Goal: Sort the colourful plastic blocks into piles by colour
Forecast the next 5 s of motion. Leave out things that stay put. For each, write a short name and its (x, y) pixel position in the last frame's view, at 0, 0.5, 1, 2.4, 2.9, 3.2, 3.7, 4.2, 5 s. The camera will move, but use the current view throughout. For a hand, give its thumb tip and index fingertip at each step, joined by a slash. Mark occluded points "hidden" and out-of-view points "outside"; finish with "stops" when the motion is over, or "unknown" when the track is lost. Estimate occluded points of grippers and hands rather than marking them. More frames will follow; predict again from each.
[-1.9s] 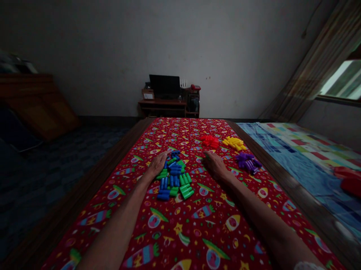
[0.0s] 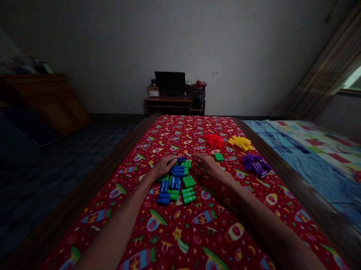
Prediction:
green plastic block: (186, 164) (214, 152) (226, 154) (226, 154) hidden hidden hidden hidden hidden
green plastic block: (189, 181) (189, 181) (187, 182) (216, 153) hidden hidden hidden hidden hidden
green plastic block: hidden (184, 167) (184, 167) hidden (223, 156) hidden hidden hidden hidden
green plastic block: hidden hidden hidden (171, 163) (172, 160) (179, 158) (192, 166) (224, 152) hidden
green plastic block: (164, 178) (164, 178) (164, 178) (164, 178) (164, 178) (164, 178) (164, 178) (164, 178) (170, 157)
left hand: (178, 160)/(182, 158) (178, 161)/(182, 160) (178, 160)/(181, 160) (179, 163)/(180, 160) (172, 155)/(172, 158) (180, 152)/(178, 159) (195, 159)/(191, 164) (162, 163)/(160, 162) (170, 161)/(165, 162)
right hand: (197, 164)/(191, 156) (215, 156)/(212, 151) (184, 190)/(182, 182) unknown

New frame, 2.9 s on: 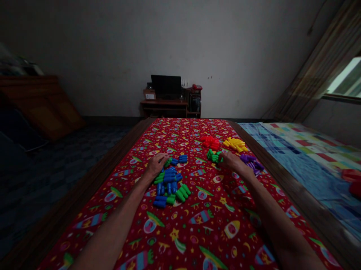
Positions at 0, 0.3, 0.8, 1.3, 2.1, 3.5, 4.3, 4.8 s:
green plastic block: (183, 193) (183, 193) (183, 193) (183, 193) (183, 193) (183, 193) (183, 193) (191, 199)
green plastic block: (168, 162) (175, 160) (188, 167) (219, 153) hidden hidden hidden hidden
green plastic block: (159, 178) (159, 178) (159, 178) (159, 178) (167, 159) (216, 154) hidden hidden
green plastic block: hidden hidden hidden hidden (162, 176) (193, 162) (212, 155) hidden
left hand: (169, 157)/(169, 160) (176, 154)/(175, 161) (191, 160)/(188, 166) (158, 165)/(156, 164) (166, 163)/(162, 164) (187, 165)/(187, 163) (171, 180)/(176, 178) (177, 182)/(181, 176)
right hand: (222, 163)/(220, 161) (205, 159)/(202, 158) (191, 168)/(191, 167) (220, 150)/(220, 150) (201, 158)/(198, 159) (195, 164)/(193, 162) (214, 153)/(215, 159) (190, 179)/(193, 184)

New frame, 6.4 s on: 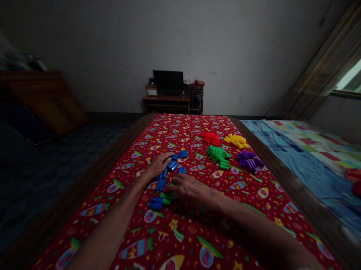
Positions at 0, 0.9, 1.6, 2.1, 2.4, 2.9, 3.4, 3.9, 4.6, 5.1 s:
green plastic block: (166, 199) hidden (214, 150) (194, 161) (222, 147) (217, 150) hidden hidden hidden hidden
blue plastic block: (156, 203) (156, 203) (206, 150) (187, 164) (177, 162) (183, 164) (183, 164) (183, 164) (183, 164) hidden
left hand: (171, 158)/(175, 155) (171, 159)/(175, 155) (171, 159)/(175, 156) (187, 166)/(186, 164) (182, 164)/(181, 162) (169, 156)/(172, 156) stops
right hand: (175, 193)/(167, 189) (166, 204)/(163, 197) (211, 153)/(205, 147) (197, 166)/(189, 158) (221, 149)/(216, 144) (223, 153)/(217, 146) (223, 169)/(222, 171) (209, 168)/(209, 171) (188, 176)/(182, 172) (179, 157)/(177, 153)

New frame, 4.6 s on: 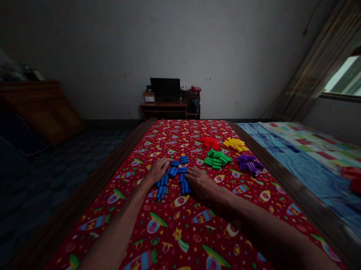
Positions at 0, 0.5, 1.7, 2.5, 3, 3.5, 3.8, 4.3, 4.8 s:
blue plastic block: (184, 160) (181, 164) (246, 187) (246, 187) (246, 187) (246, 187) (246, 187) hidden hidden
blue plastic block: hidden hidden (191, 190) (191, 190) (212, 187) (232, 184) (236, 186) hidden hidden
blue plastic block: (186, 187) (186, 187) (186, 187) (186, 187) (186, 187) (186, 187) (179, 204) (228, 176) hidden
right hand: (190, 182)/(184, 178) (180, 163)/(178, 158) (200, 187)/(196, 179) (226, 182)/(221, 181) (205, 191)/(201, 190) (229, 177)/(224, 178) (180, 214)/(176, 203) (227, 182)/(220, 171) (219, 181)/(212, 175)

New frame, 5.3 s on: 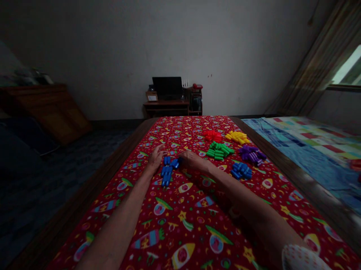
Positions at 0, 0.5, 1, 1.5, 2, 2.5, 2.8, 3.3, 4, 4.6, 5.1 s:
blue plastic block: (180, 160) (231, 169) hidden hidden hidden hidden hidden hidden hidden hidden hidden
blue plastic block: (175, 164) (175, 164) (172, 167) (228, 168) hidden hidden hidden hidden hidden hidden hidden
blue plastic block: (167, 172) (167, 172) (167, 172) (167, 172) (166, 171) (182, 172) (189, 163) (231, 154) (242, 164) hidden hidden
blue plastic block: (166, 180) (166, 180) (166, 180) (166, 180) (166, 181) (180, 176) (188, 172) (201, 167) (241, 182) (241, 177) (241, 177)
blue plastic block: (167, 160) (167, 160) (167, 160) (167, 160) (167, 160) (167, 160) (167, 160) (167, 160) (167, 160) (188, 161) (209, 162)
left hand: (163, 151)/(164, 144) (165, 155)/(171, 153) (165, 155)/(171, 155) (165, 155)/(171, 154) (164, 155)/(169, 152) (166, 154)/(170, 154) (182, 154)/(187, 151) (202, 172)/(205, 162) (236, 187)/(244, 179) (180, 155)/(180, 153) (207, 166)/(209, 159)
right hand: (183, 162)/(180, 162) (233, 170)/(226, 168) (174, 169)/(171, 168) (231, 176)/(221, 170) (168, 185)/(166, 177) (188, 181)/(184, 181) (200, 171)/(192, 168) (234, 154)/(228, 155) (245, 157)/(237, 154) (229, 156)/(221, 156) (242, 144)/(234, 144)

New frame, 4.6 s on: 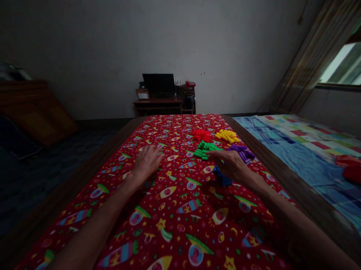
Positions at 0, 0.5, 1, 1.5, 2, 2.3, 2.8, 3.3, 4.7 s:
blue plastic block: (173, 163) (194, 164) hidden hidden hidden hidden hidden hidden hidden
left hand: (165, 157)/(166, 154) (193, 169)/(196, 160) (217, 178)/(220, 162) (237, 199)/(226, 163) (238, 199)/(230, 166) (234, 194)/(227, 164) (232, 195)/(224, 162) (168, 161)/(172, 158) (169, 165)/(173, 162)
right hand: (214, 158)/(207, 157) (228, 145)/(222, 144) (219, 159)/(226, 167) (221, 158)/(223, 166) (222, 159)/(218, 163) (222, 159)/(216, 157) (225, 158)/(218, 157) (189, 197)/(191, 200) (186, 194)/(187, 196)

